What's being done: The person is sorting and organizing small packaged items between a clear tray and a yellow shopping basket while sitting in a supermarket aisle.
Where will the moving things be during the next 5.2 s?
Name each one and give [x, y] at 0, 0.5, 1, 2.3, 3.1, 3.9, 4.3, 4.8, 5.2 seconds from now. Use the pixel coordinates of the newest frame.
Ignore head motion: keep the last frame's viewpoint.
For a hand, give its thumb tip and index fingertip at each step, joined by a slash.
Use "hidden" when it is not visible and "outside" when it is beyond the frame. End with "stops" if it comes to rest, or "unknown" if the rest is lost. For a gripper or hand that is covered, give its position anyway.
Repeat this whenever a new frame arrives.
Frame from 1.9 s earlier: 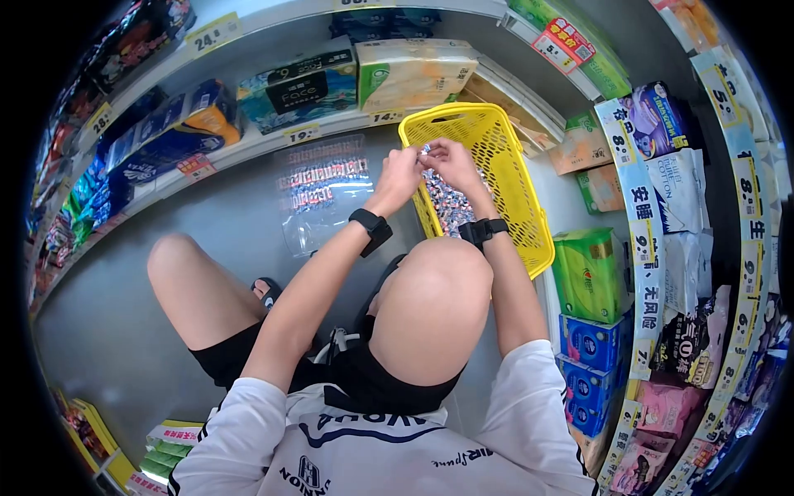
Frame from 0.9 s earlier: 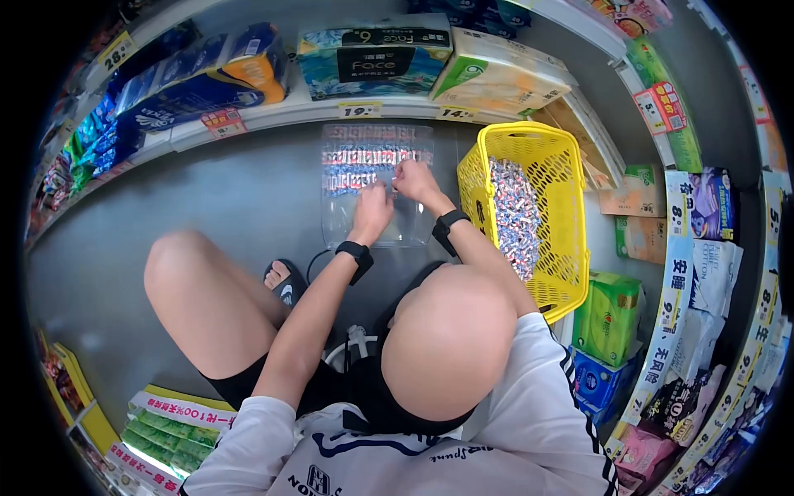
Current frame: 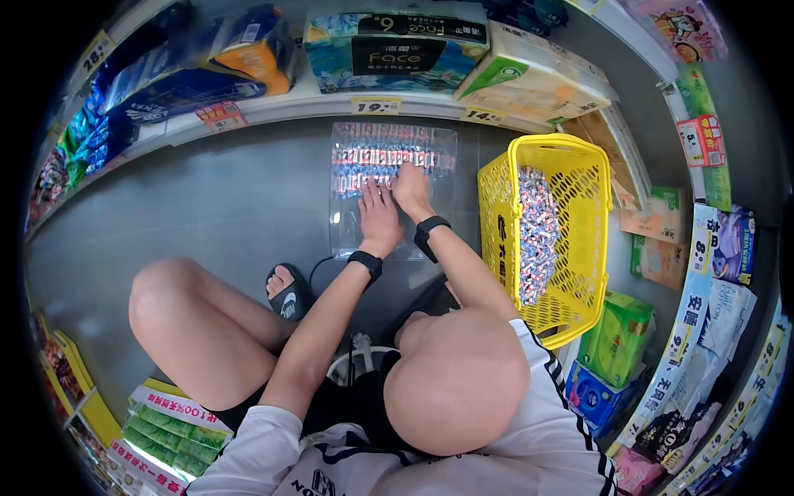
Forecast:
left hand: [395, 218]/[381, 181] [388, 216]/[374, 178] [389, 220]/[377, 179] [391, 226]/[381, 178] [434, 206]/[422, 204] [556, 235]/[550, 230] [544, 240]/[540, 234] [535, 243]/[532, 240] [530, 246]/[526, 242]
right hand: [395, 176]/[400, 177] [388, 185]/[400, 181] [390, 184]/[400, 183] [394, 184]/[401, 184] [449, 201]/[440, 194] [558, 231]/[553, 226] [540, 241]/[538, 238] [528, 243]/[532, 242] [529, 243]/[531, 243]

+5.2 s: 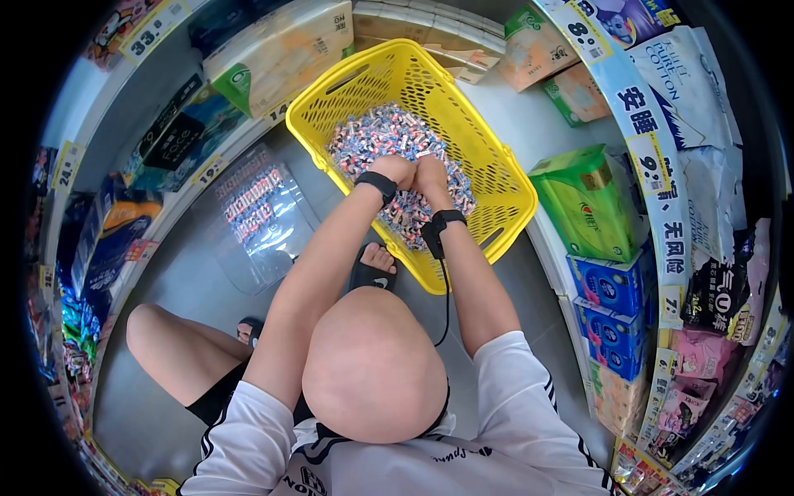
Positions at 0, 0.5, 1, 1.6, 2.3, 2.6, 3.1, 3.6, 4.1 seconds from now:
small red, white and blue wrapped candy: hidden [415, 153] [375, 146] [290, 172] [248, 218] [261, 207] [265, 205] [272, 204] [266, 208]
left hand: [401, 177]/[400, 176] [395, 175]/[399, 162] [363, 162]/[363, 157] [296, 184]/[287, 180] [253, 226]/[248, 233] [259, 228]/[255, 227] [279, 235]/[262, 214] [277, 235]/[259, 214] [272, 236]/[255, 216]
right hand: [409, 174]/[413, 171] [417, 155]/[416, 154] [376, 140]/[380, 138] [288, 174]/[287, 162] [248, 219]/[246, 205] [260, 206]/[260, 200] [265, 200]/[266, 196] [272, 202]/[276, 195] [268, 207]/[271, 198]

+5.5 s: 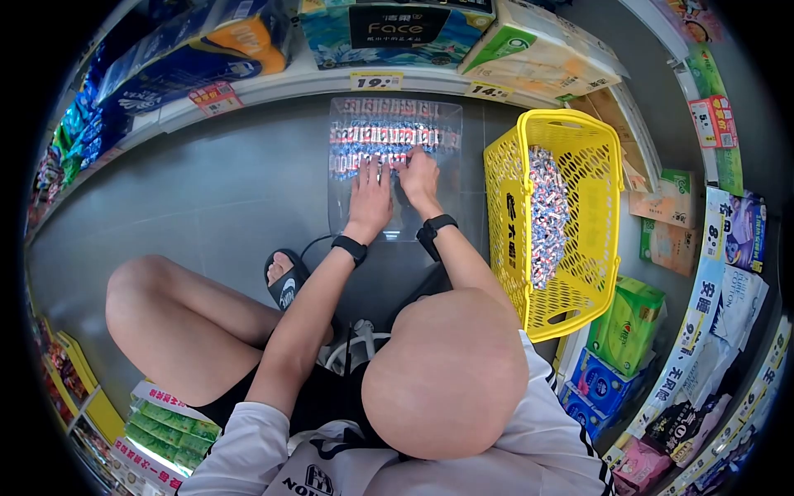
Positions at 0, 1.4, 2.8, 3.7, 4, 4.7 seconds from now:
left hand: [387, 195]/[384, 161] [381, 196]/[369, 165] [374, 195]/[358, 187] [370, 195]/[360, 187] [394, 187]/[387, 185] [500, 210]/[527, 203]
right hand: [398, 162]/[411, 154] [397, 162]/[410, 156] [395, 163]/[409, 157] [400, 162]/[411, 155] [414, 166]/[419, 158] [531, 206]/[529, 194]

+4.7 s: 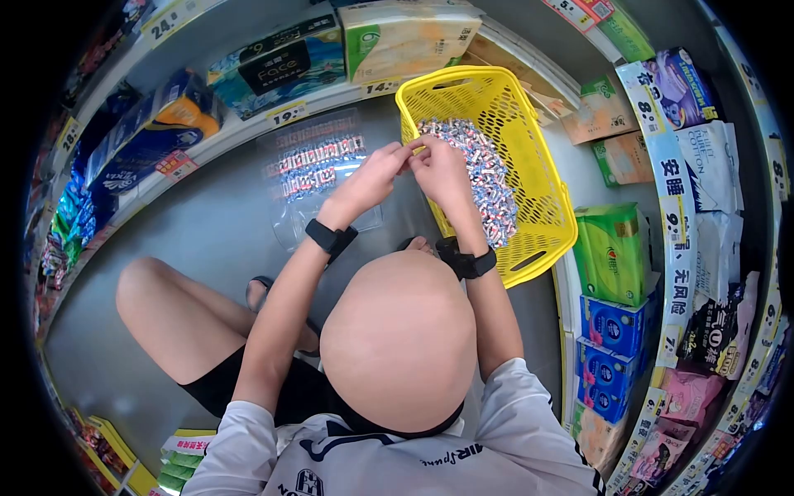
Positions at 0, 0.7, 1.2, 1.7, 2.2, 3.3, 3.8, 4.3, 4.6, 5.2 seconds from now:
small red, white and blue wrapped candy: hidden hidden hidden hidden [486, 169] [366, 167] [331, 172] [327, 178] [332, 167] [332, 168]
left hand: [392, 170]/[412, 154] [468, 166]/[470, 166] [464, 161]/[476, 163] [470, 171]/[474, 168] [476, 170]/[471, 162] [368, 170]/[356, 154] [336, 183]/[327, 165] [327, 188]/[310, 163] [325, 184]/[309, 161] [333, 200]/[330, 175]
right hand: [417, 155]/[413, 146] [488, 174]/[484, 166] [477, 179]/[475, 163] [474, 175]/[478, 169] [481, 171]/[484, 161] [376, 157]/[373, 152] [335, 174]/[335, 164] [327, 179]/[328, 169] [331, 165]/[333, 157] [333, 164]/[338, 160]

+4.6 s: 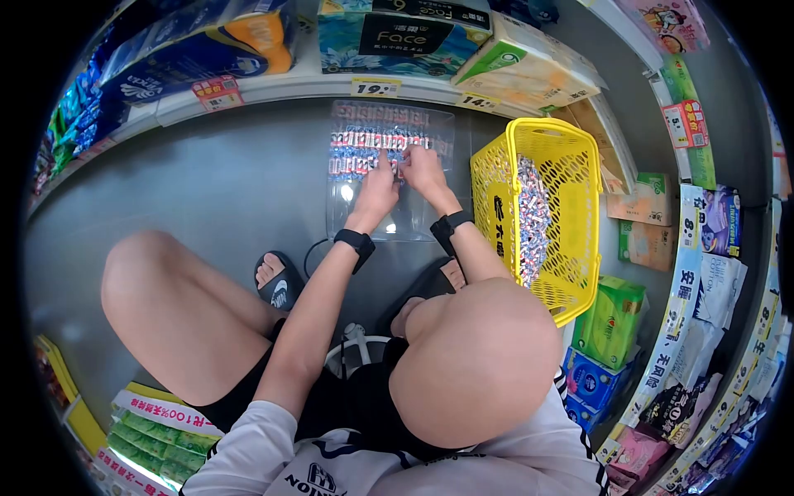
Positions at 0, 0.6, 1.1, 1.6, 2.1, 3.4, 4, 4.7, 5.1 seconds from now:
left hand: [393, 180]/[383, 149] [390, 197]/[396, 170] [391, 200]/[395, 171] [391, 202]/[397, 173] [397, 204]/[403, 188] [558, 230]/[560, 228] [549, 229]/[547, 227] [531, 227]/[532, 226] [534, 229]/[534, 227]
right hand: [403, 162]/[405, 152] [402, 159]/[407, 157] [404, 159]/[406, 154] [401, 160]/[406, 154] [406, 157]/[404, 152] [553, 224]/[554, 220] [534, 240]/[540, 233] [531, 228]/[535, 229] [532, 228]/[536, 227]

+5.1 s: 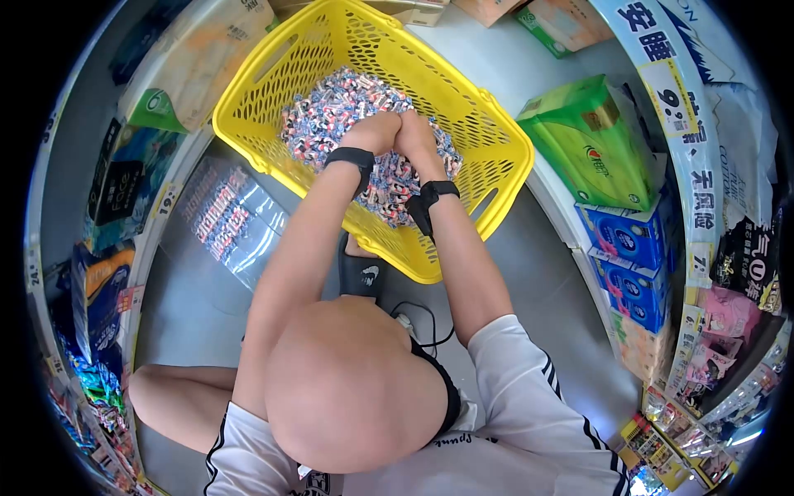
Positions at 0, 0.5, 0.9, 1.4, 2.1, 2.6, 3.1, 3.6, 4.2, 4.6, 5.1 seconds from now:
small red, white and blue wrapped candy: hidden hidden hidden [239, 173] [228, 236] [234, 235] [235, 210] stops
left hand: [386, 134]/[390, 128] [385, 138]/[390, 131] [351, 140]/[367, 108] [235, 199]/[231, 176] [242, 244]/[221, 235] [244, 243]/[220, 237] [246, 242]/[230, 223] [246, 244]/[225, 223] [244, 254]/[224, 239] stops
right hand: [391, 131]/[398, 123] [390, 131]/[393, 118] [359, 128]/[358, 115] [241, 178]/[246, 160] [231, 244]/[229, 225] [237, 236]/[234, 224] [234, 207]/[233, 192] [235, 211]/[236, 196] [238, 216]/[238, 198] stops

